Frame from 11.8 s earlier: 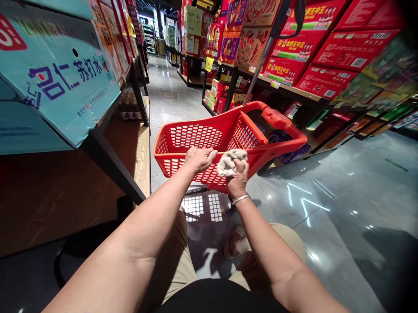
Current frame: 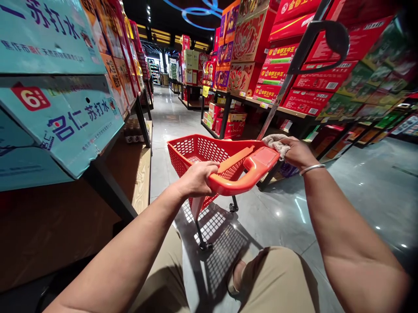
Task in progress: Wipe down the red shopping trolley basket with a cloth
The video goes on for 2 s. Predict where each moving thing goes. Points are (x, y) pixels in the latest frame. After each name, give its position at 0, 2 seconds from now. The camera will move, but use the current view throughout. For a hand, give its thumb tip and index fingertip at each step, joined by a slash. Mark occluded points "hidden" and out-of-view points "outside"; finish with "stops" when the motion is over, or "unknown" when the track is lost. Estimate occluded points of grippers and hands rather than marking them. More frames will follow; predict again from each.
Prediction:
left hand: (215, 189)/(217, 181) (230, 199)/(229, 166)

